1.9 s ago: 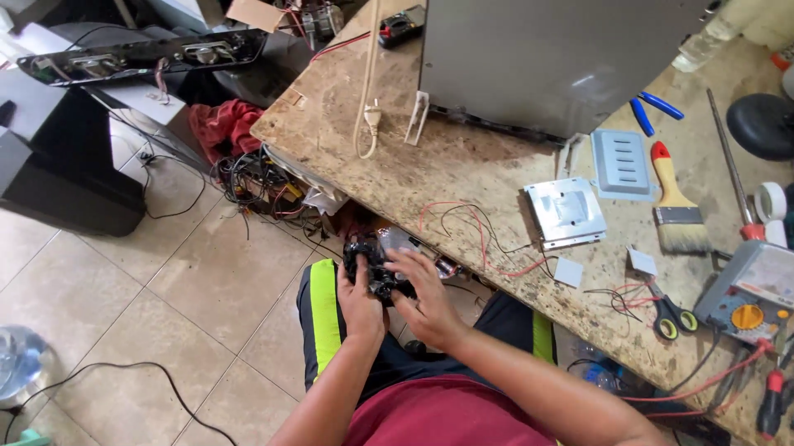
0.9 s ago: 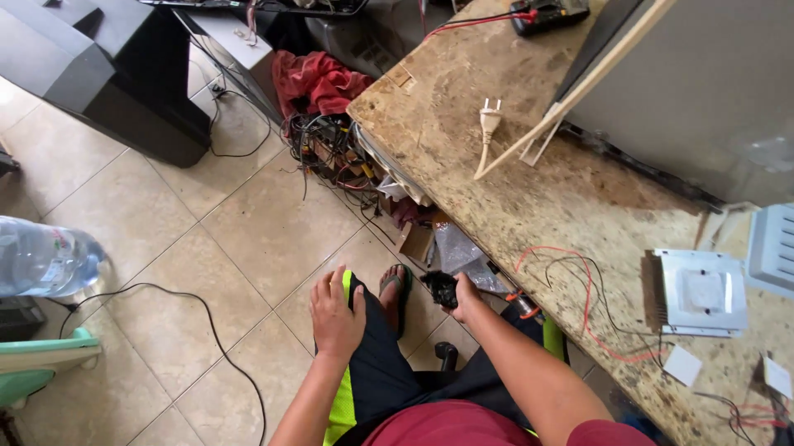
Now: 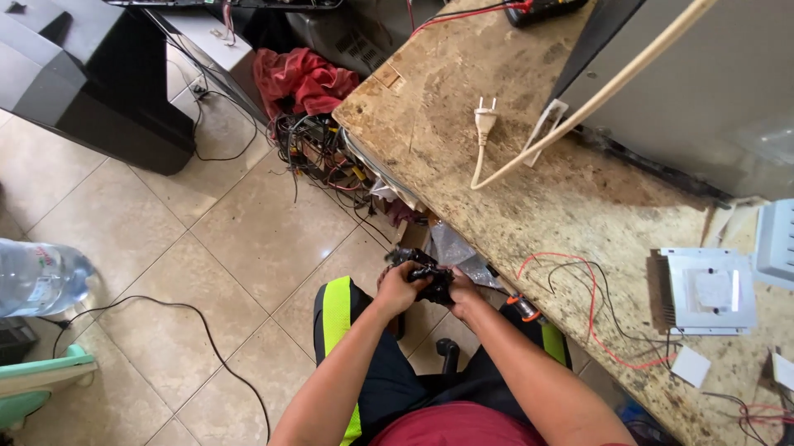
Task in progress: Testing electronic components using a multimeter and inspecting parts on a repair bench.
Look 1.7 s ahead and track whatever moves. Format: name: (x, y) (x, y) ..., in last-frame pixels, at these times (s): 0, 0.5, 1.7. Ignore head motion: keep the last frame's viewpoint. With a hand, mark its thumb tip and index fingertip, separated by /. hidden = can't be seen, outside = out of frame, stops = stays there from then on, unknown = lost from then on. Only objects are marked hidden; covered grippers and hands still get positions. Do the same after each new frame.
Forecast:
crumpled black plastic bag: (423, 274) (452, 274) (457, 291)
left hand: (436, 284)/(429, 271) (436, 273)/(431, 268) (455, 289)/(440, 265)
right hand: (439, 270)/(439, 269) (451, 271)/(446, 279) (463, 287)/(464, 275)

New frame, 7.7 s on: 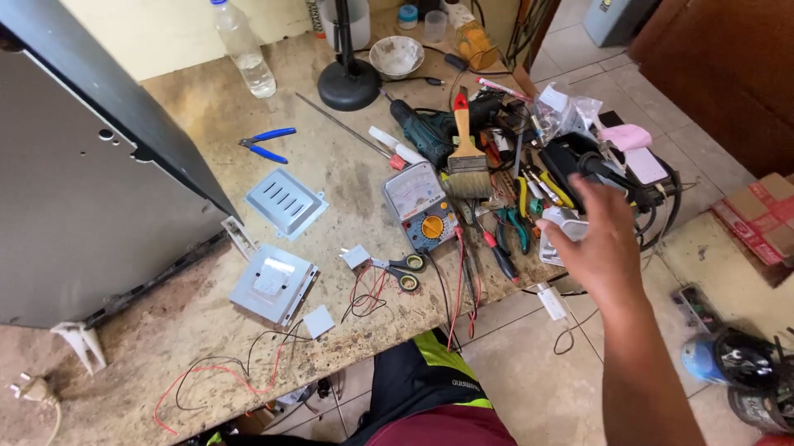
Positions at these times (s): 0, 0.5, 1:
clear plastic lidded box: (561, 235) (576, 236) (573, 247)
right hand: (548, 224)/(582, 180) (546, 243)/(620, 225) (454, 249)/(504, 200)

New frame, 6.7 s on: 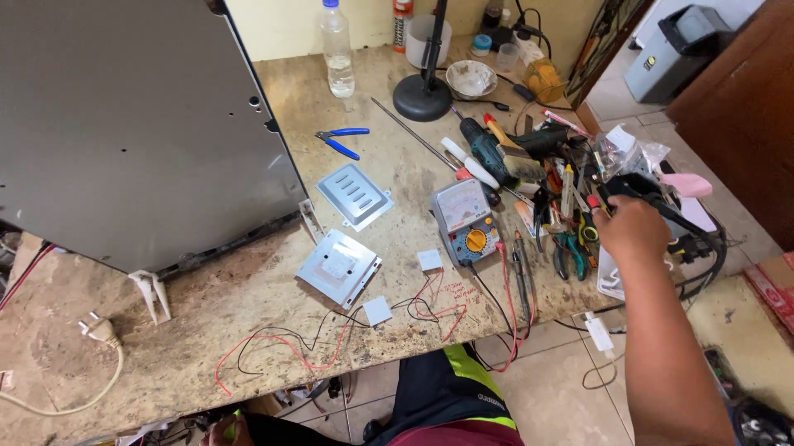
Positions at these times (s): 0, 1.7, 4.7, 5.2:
blue-handled wire cutters: (340, 140) (557, 185) hidden hidden
teal cordless drill: (489, 146) (489, 146) (480, 151) (479, 132)
right hand: (594, 212)/(609, 202) (534, 214)/(540, 205) (456, 146)/(481, 114) (456, 122)/(477, 101)

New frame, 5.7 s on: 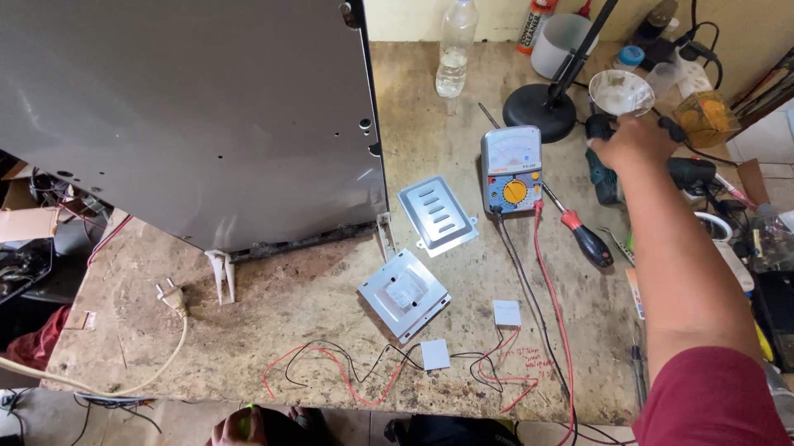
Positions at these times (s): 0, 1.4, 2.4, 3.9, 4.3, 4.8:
finned aluminium heat sink: (403, 295) (403, 295) (411, 289) (425, 272) (391, 296) (391, 277)
light blue vented cover plate: (437, 213) (462, 159) (469, 164) stops
right hand: (588, 140)/(623, 126) (429, 208)/(436, 180) (412, 334)/(425, 264) (440, 291)/(433, 250) (399, 294)/(383, 272) (395, 232)/(389, 276)

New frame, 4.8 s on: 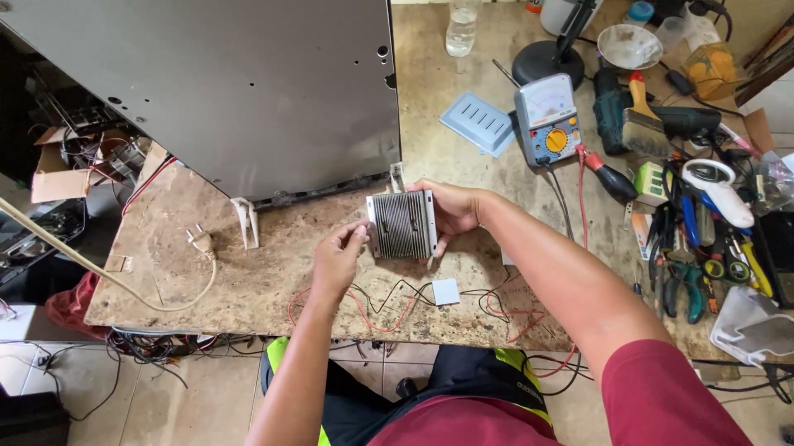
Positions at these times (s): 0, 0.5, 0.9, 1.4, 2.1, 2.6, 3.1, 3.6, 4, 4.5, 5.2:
finned aluminium heat sink: (402, 224) (408, 222) (410, 224) (402, 218) (288, 352) outside outside outside outside outside outside
left hand: (363, 233)/(367, 223) (372, 241)/(368, 224) (376, 254)/(376, 237) (367, 250)/(366, 234) (261, 418)/(258, 406) outside outside outside outside outside outside
right hand: (406, 180)/(401, 223) (424, 181)/(430, 198) (440, 191)/(440, 198) (433, 198)/(431, 188) (292, 320)/(286, 312) outside outside outside outside outside outside

